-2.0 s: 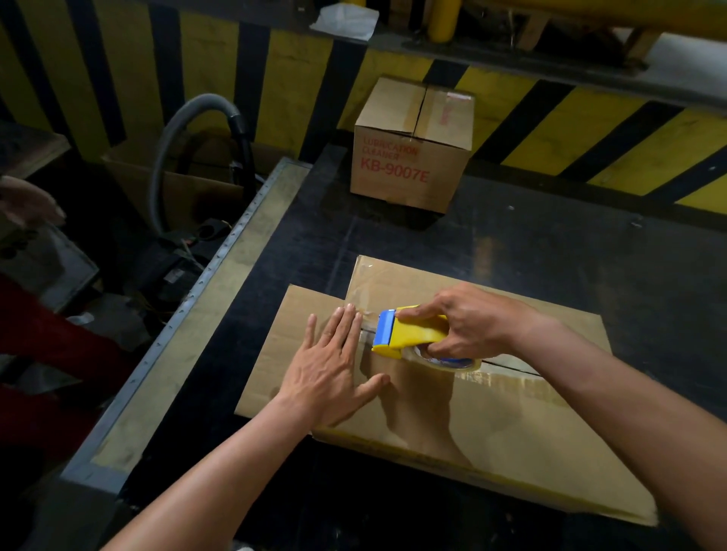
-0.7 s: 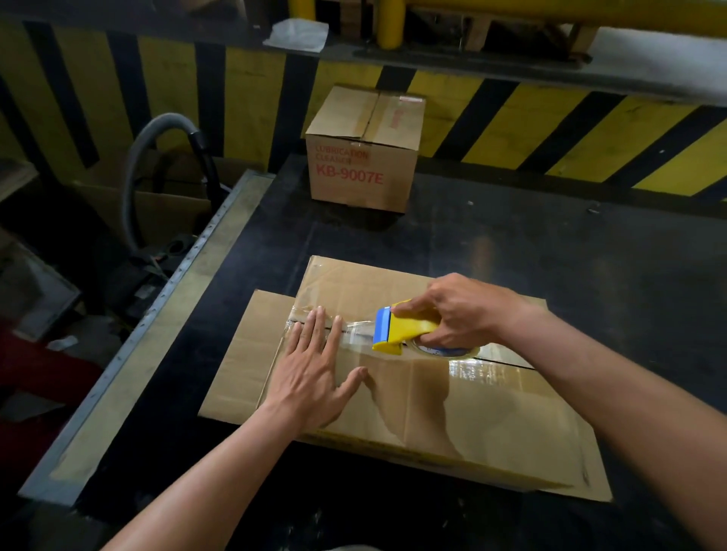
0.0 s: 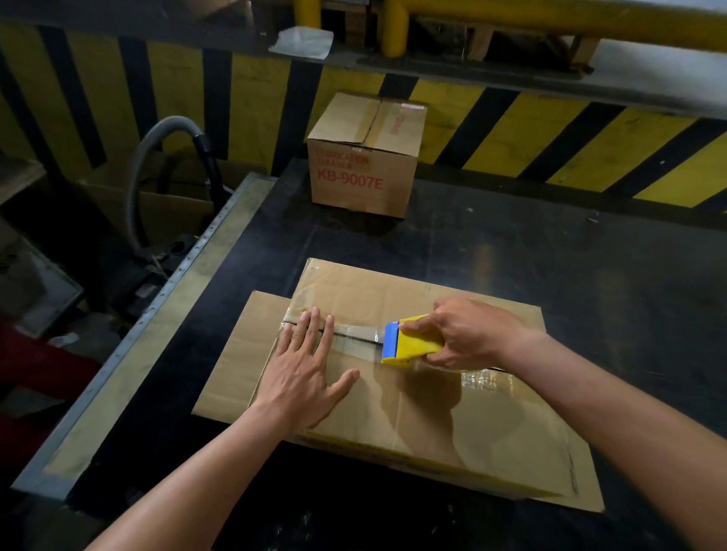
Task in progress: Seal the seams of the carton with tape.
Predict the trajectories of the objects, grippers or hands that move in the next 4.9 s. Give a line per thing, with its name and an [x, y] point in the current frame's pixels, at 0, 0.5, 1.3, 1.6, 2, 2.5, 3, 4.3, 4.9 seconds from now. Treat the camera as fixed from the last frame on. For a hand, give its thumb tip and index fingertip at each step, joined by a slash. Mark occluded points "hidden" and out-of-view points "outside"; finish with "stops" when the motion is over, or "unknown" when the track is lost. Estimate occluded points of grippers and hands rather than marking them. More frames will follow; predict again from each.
yellow and blue tape dispenser: [413, 342] [421, 343] [450, 353] [455, 348] [466, 352] [501, 359] [515, 365] [578, 369] [618, 378]
left hand: [357, 365]/[329, 311] [379, 372]/[370, 328] [414, 373]/[407, 333] [421, 381]/[404, 334] [418, 379]/[404, 329] [420, 378]/[407, 329] [472, 388]/[457, 341] [519, 396]/[504, 350] [518, 396]/[502, 348]
right hand: [415, 350]/[393, 311] [427, 347]/[402, 310] [451, 350]/[429, 314] [463, 350]/[437, 313] [473, 349]/[447, 320] [510, 368]/[478, 330] [517, 368]/[487, 333] [587, 374]/[551, 339] [630, 386]/[592, 348]

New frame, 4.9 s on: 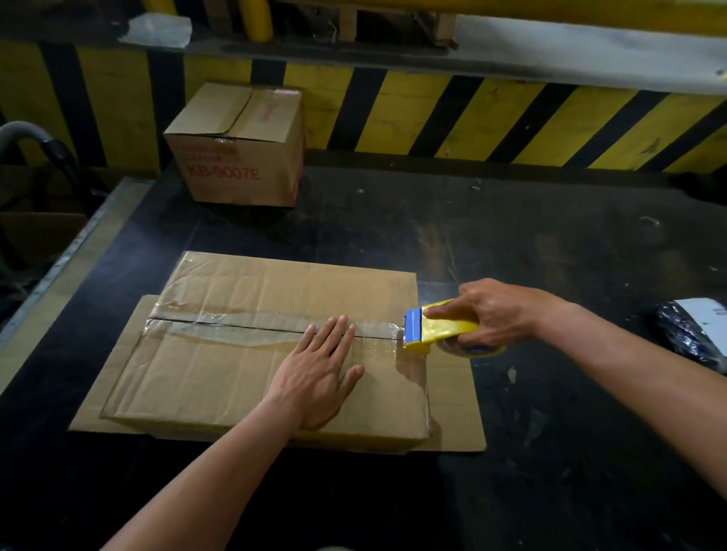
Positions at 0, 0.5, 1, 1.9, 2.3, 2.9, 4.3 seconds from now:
yellow and blue tape dispenser: [438, 328] [439, 334] [445, 333] [474, 340] [482, 334] [466, 333] [482, 347]
left hand: [361, 361]/[351, 319] [403, 364]/[392, 322] [401, 365]/[390, 321] [403, 363]/[392, 322] [422, 372]/[422, 325] [423, 373]/[422, 326] [442, 353]/[434, 331]
right hand: [447, 334]/[418, 305] [436, 338]/[415, 310] [448, 342]/[424, 310] [481, 351]/[455, 318] [482, 345]/[458, 312] [472, 331]/[441, 315] [473, 353]/[469, 325]

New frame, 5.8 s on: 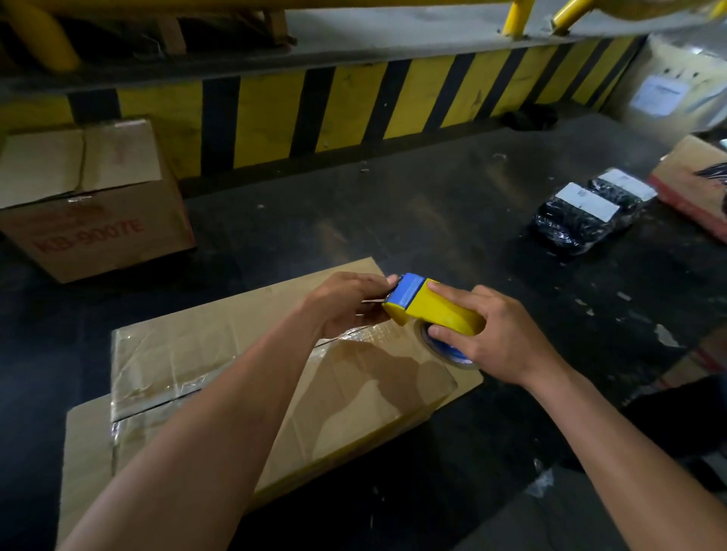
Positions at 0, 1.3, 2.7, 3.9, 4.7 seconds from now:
yellow and blue tape dispenser: [432, 310] [390, 278] [390, 291] stops
left hand: [395, 281]/[400, 286] [364, 248]/[368, 248] [359, 248]/[360, 251] [363, 255]/[364, 259] [350, 268]/[357, 269]
right hand: [432, 329]/[431, 276] [377, 283]/[388, 254] [376, 294]/[387, 275] [382, 293]/[394, 266] [381, 294]/[390, 285]

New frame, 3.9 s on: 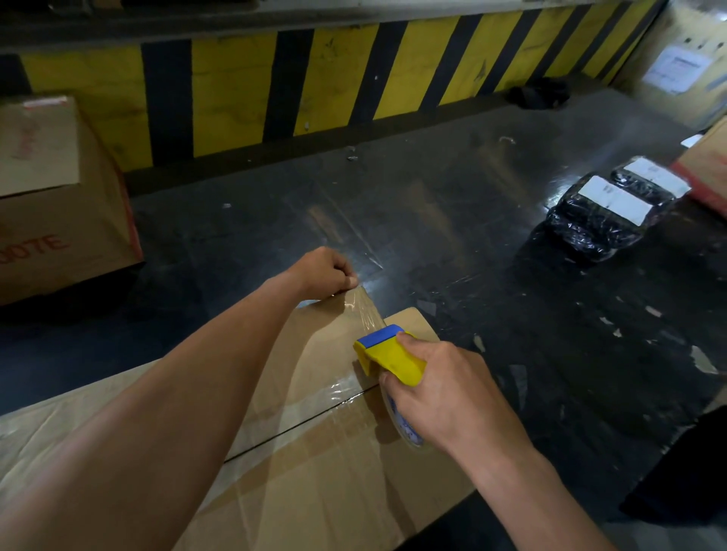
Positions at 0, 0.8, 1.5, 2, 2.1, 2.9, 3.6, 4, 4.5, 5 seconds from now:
yellow and blue tape dispenser: [395, 358] [391, 363] [390, 361] [397, 361] [393, 362] [398, 365] [396, 360] [397, 365] [429, 417] [426, 420]
left hand: [352, 281]/[352, 287] [335, 296]/[343, 300] [343, 290]/[351, 282] [342, 324]/[346, 294] [343, 323]/[346, 293] [352, 335]/[369, 302] [352, 337]/[367, 302] [353, 336]/[371, 306] [355, 340]/[373, 306] [391, 375]/[399, 336]
right hand: [379, 366]/[394, 317] [377, 368]/[388, 344] [377, 365]/[391, 322] [391, 370]/[395, 349] [387, 370]/[396, 341] [385, 375]/[403, 328] [380, 369]/[399, 324] [384, 374]/[402, 323] [415, 430]/[428, 395] [413, 432]/[427, 391]

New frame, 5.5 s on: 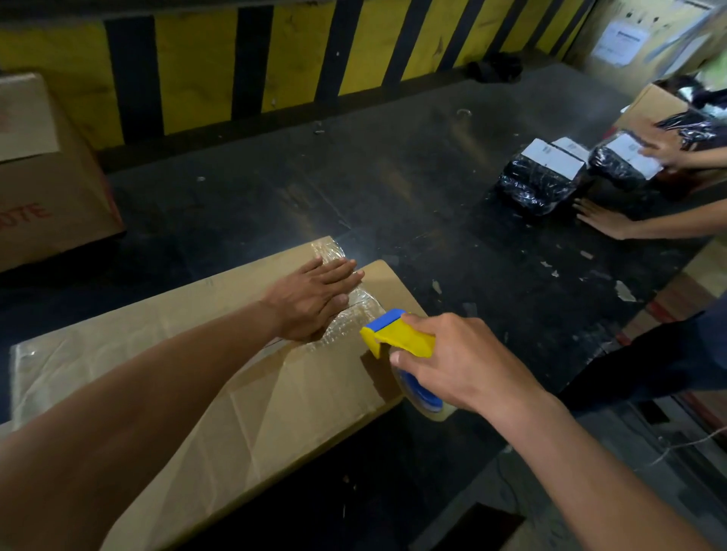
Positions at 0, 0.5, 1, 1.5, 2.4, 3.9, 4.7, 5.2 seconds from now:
yellow and blue tape dispenser: [402, 339] [407, 361] [419, 364] [447, 392] [436, 405] [450, 414] [469, 411] [489, 374]
left hand: [347, 293]/[360, 267] [351, 293]/[361, 262] [370, 322]/[379, 290] [372, 318]/[376, 282] [391, 355]/[402, 322] [393, 355]/[403, 322] [418, 402]/[413, 358] [415, 383]/[405, 334]
right hand: [392, 349]/[401, 311] [397, 372]/[412, 360] [409, 373]/[419, 328] [440, 402]/[448, 350] [427, 411]/[438, 362] [438, 420]/[448, 377] [458, 422]/[467, 379] [482, 386]/[479, 340]

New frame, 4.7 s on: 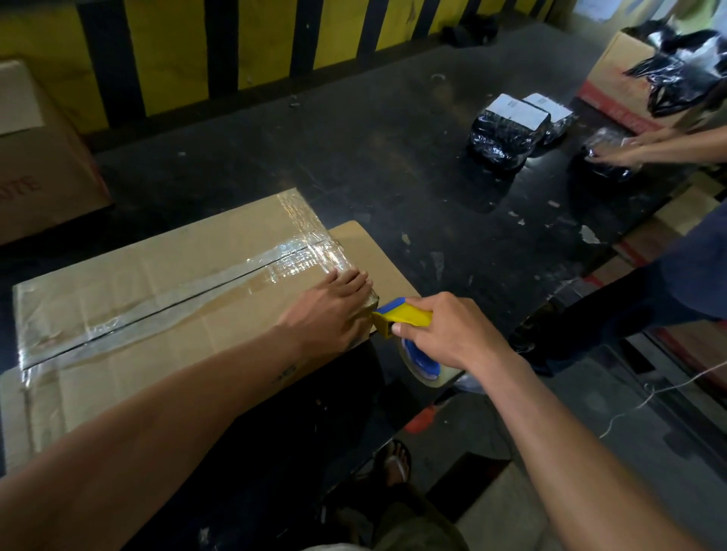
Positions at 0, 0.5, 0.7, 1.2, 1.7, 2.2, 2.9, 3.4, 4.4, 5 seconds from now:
yellow and blue tape dispenser: [407, 318] [421, 283] [394, 259] [193, 267] [54, 297] [44, 315] [6, 323] outside outside outside
large plain brown carton: [195, 307] [195, 307] [195, 307] [195, 307] [208, 302] [187, 322] [176, 329] stops
left hand: [366, 317]/[366, 287] [364, 304]/[358, 265] [340, 303]/[322, 264] [96, 325]/[84, 295] [45, 317]/[28, 285] [32, 350]/[26, 317] outside/[11, 316] outside/[25, 317] [13, 309]/[16, 313] [32, 313]/[37, 314]
right hand: [393, 324]/[408, 295] [411, 290]/[415, 259] [384, 266]/[385, 240] [172, 281]/[188, 236] [25, 310]/[61, 264] [26, 333]/[44, 284] outside/[1, 285] outside outside outside/[4, 342]

